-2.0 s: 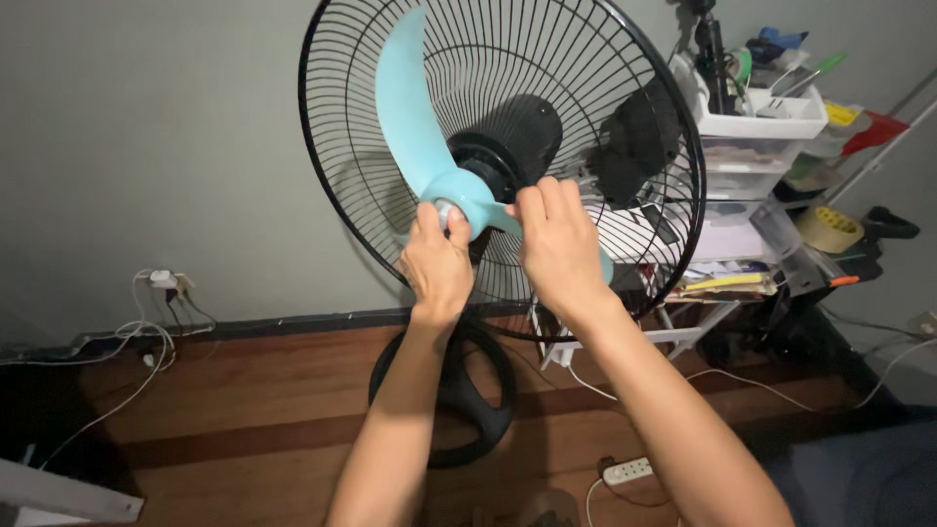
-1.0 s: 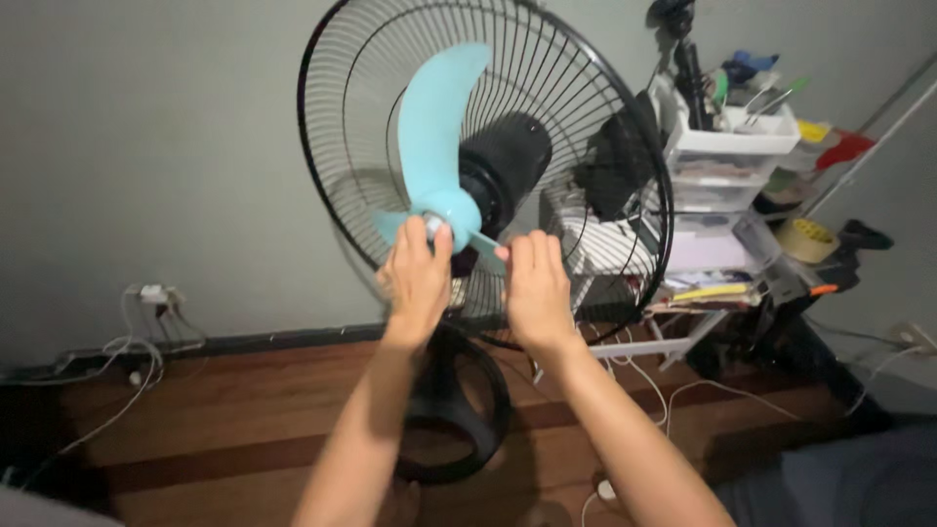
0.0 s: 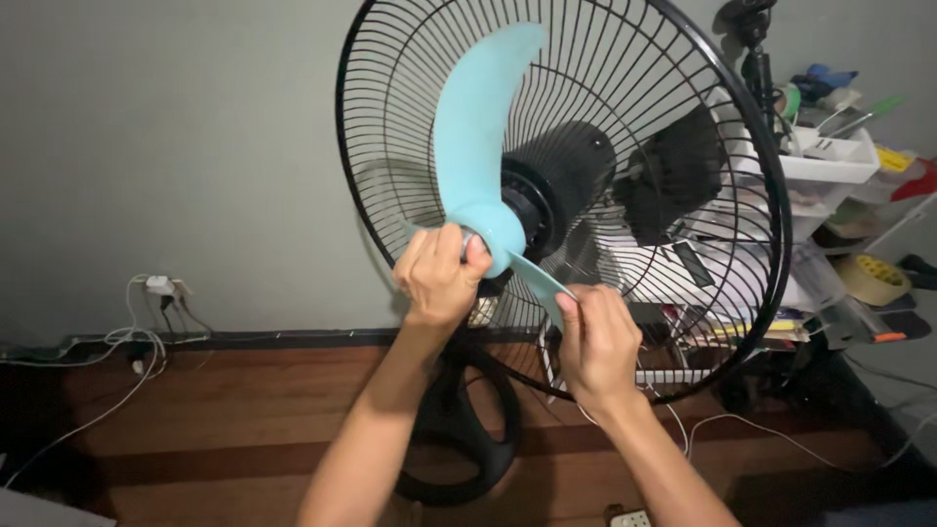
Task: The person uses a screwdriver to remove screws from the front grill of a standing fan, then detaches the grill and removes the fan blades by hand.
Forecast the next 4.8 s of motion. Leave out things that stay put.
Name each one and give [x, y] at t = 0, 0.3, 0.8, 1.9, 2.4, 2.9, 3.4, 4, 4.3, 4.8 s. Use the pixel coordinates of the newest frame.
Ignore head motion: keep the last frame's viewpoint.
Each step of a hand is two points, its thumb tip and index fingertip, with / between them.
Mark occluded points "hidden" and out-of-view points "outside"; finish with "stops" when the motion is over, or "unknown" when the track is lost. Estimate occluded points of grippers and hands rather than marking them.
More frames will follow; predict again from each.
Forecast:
light blue three-blade propeller: [486, 234] [482, 227] [487, 238] [538, 266] [532, 233] [527, 243] [528, 244] [520, 246] stops
black standing fan with rear grill: [549, 190] [548, 183] [541, 177] [520, 199] [481, 174] [471, 176] [480, 179] [470, 184] stops
white blade lock cap: [470, 244] [465, 236] [479, 252] hidden [558, 260] [546, 259] [546, 262] [532, 261] stops
left hand: [479, 235]/[460, 245] [474, 229]/[454, 242] [365, 180]/[336, 180] [378, 319]/[367, 272] [499, 168]/[487, 186] [513, 149]/[504, 186] [508, 180]/[490, 194] [441, 302]/[430, 322] [430, 294]/[423, 311] [424, 283]/[412, 301]
right hand: [562, 291]/[567, 297] [549, 288]/[552, 292] [573, 382]/[593, 374] [561, 288]/[547, 288] [555, 252]/[551, 283] [543, 251]/[549, 280] [531, 257]/[553, 280] [522, 253]/[548, 266] [523, 253]/[548, 275] [527, 252]/[549, 276]

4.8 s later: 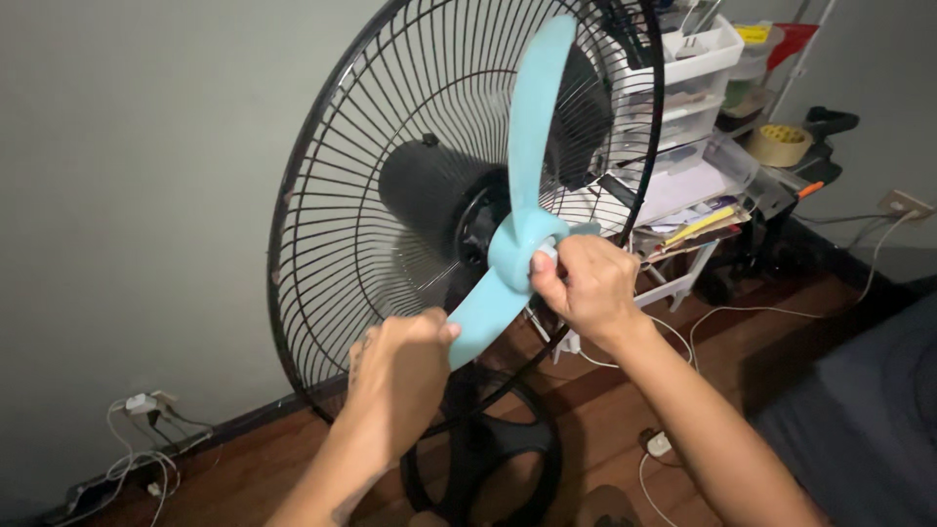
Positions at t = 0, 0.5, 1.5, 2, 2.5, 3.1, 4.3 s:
light blue three-blade propeller: [526, 247] [523, 246] [532, 231] [528, 239] [529, 241] [502, 261] [494, 257]
black standing fan with rear grill: [461, 208] [460, 204] [457, 209] [453, 216] [455, 217] [449, 210] [521, 184]
white blade lock cap: [546, 253] [545, 252] [558, 235] [553, 241] [555, 244] [515, 263] [488, 276]
left hand: [452, 322]/[443, 344] [445, 313]/[431, 334] [488, 340]/[479, 342] [480, 344]/[473, 348] [474, 348]/[468, 349] [450, 333]/[434, 300] [513, 274]/[485, 291]
right hand: [536, 253]/[564, 267] [540, 249]/[560, 267] [552, 236]/[544, 266] [545, 240]/[544, 262] [546, 241]/[547, 267] [569, 280]/[565, 254] [581, 253]/[591, 260]

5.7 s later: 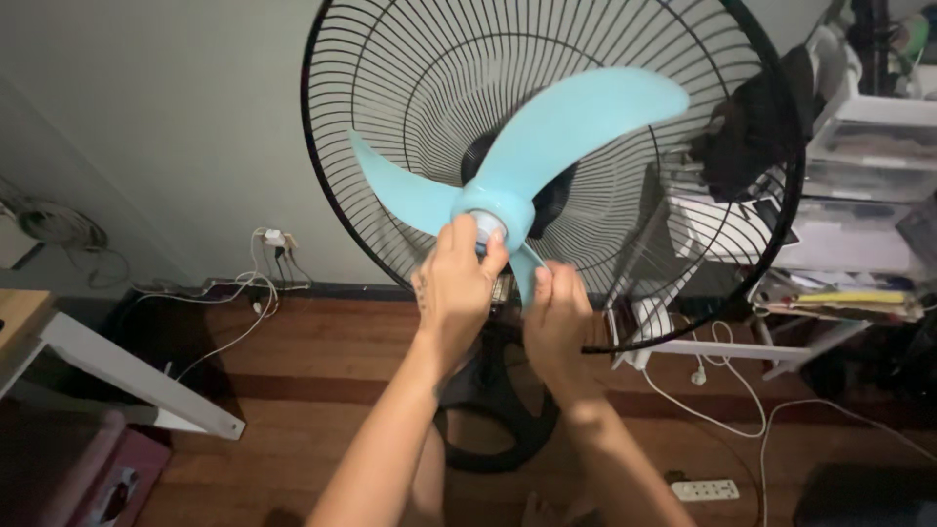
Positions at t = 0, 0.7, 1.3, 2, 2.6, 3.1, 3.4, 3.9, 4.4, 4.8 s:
light blue three-blade propeller: [492, 212] [494, 206] [505, 228] [546, 238] [573, 230] [550, 217] [550, 225] [555, 232] [555, 238] [562, 234]
black standing fan with rear grill: [534, 168] [532, 156] [542, 158] [532, 176] [534, 173] [502, 164] [501, 170] [505, 169] [515, 184] [520, 182]
white blade lock cap: [485, 228] [483, 222] [492, 237] [554, 257] [567, 242] [578, 230] [575, 238] [582, 243] [568, 253] [579, 251]
left hand: [501, 236]/[475, 237] [504, 214]/[467, 238] [475, 265]/[429, 206] [474, 257]/[473, 230] [502, 265]/[507, 250] [487, 208]/[494, 198] [502, 184]/[504, 191] [508, 186]/[504, 196] [487, 279]/[495, 262] [498, 271]/[503, 258]
right hand: [543, 267]/[542, 266] [536, 269]/[532, 268] [572, 261]/[581, 252] [561, 267]/[568, 280] [615, 246]/[608, 265] [580, 227]/[584, 263] [575, 233]/[581, 263] [584, 238]/[587, 261] [593, 240]/[570, 277] [600, 245]/[586, 283]

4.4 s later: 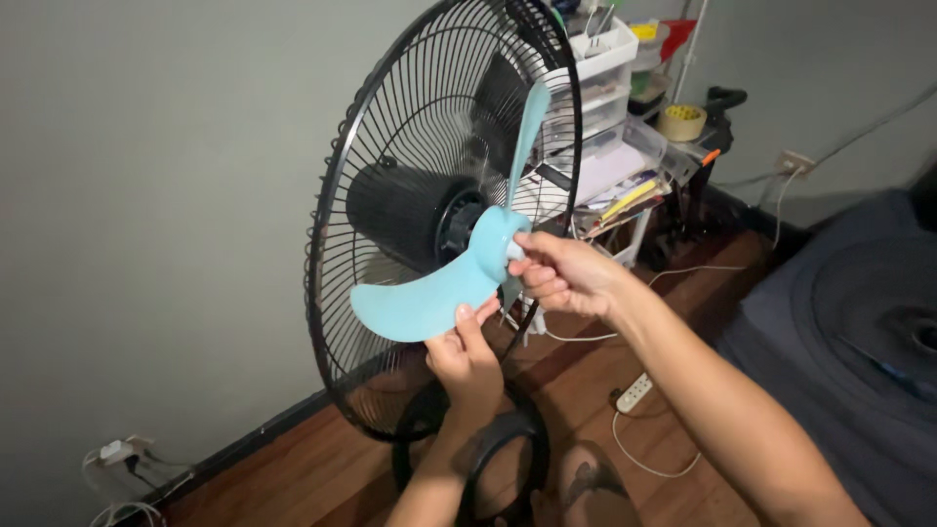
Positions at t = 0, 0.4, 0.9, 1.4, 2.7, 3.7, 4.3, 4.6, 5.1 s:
light blue three-blade propeller: [498, 243] [500, 238] [507, 232] [502, 234] [486, 249] [487, 247] [493, 243] [478, 253] [415, 274]
black standing fan with rear grill: [442, 215] [444, 213] [445, 218] [440, 224] [428, 217] [426, 222] [434, 220] [417, 218] [365, 219]
left hand: [465, 303]/[460, 287] [472, 291]/[466, 280] [505, 314]/[501, 302] [487, 311]/[495, 309] [428, 266]/[437, 271] [436, 308]/[451, 294] [449, 322]/[455, 303] [412, 323]/[425, 306] [332, 330]/[345, 316]
right hand: [522, 232]/[523, 268] [526, 234]/[532, 268] [538, 214]/[521, 240] [525, 217]/[520, 243] [495, 255]/[511, 248] [507, 238]/[509, 252] [516, 276]/[532, 260] [504, 279]/[523, 262] [445, 297]/[461, 275]

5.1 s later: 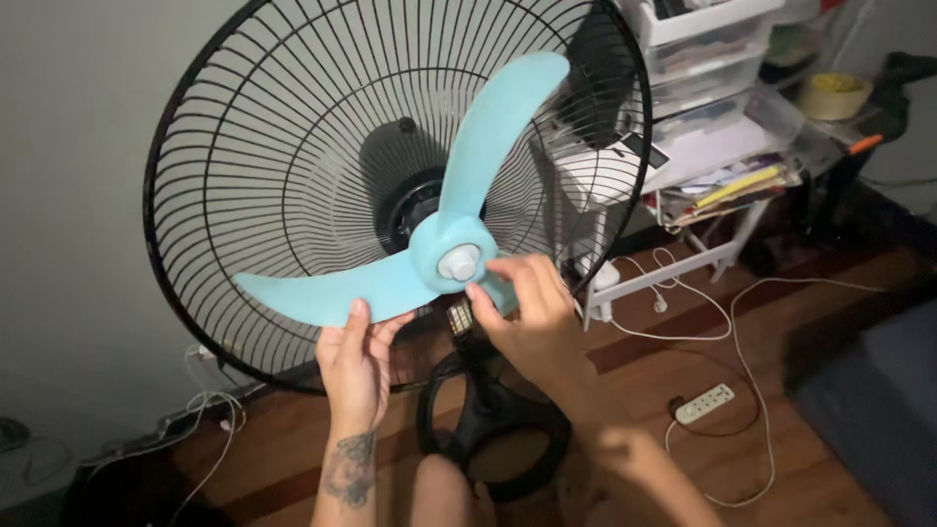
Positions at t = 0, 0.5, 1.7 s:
light blue three-blade propeller: [452, 250] [458, 239] [485, 229]
black standing fan with rear grill: [403, 183] [409, 182] [436, 183]
white blade lock cap: [460, 263] [464, 256] [496, 242]
left hand: [355, 302]/[373, 287] [363, 289]/[379, 274] [397, 272]/[410, 259]
right hand: [476, 285]/[496, 265] [456, 264]/[476, 248] [494, 254]/[516, 236]

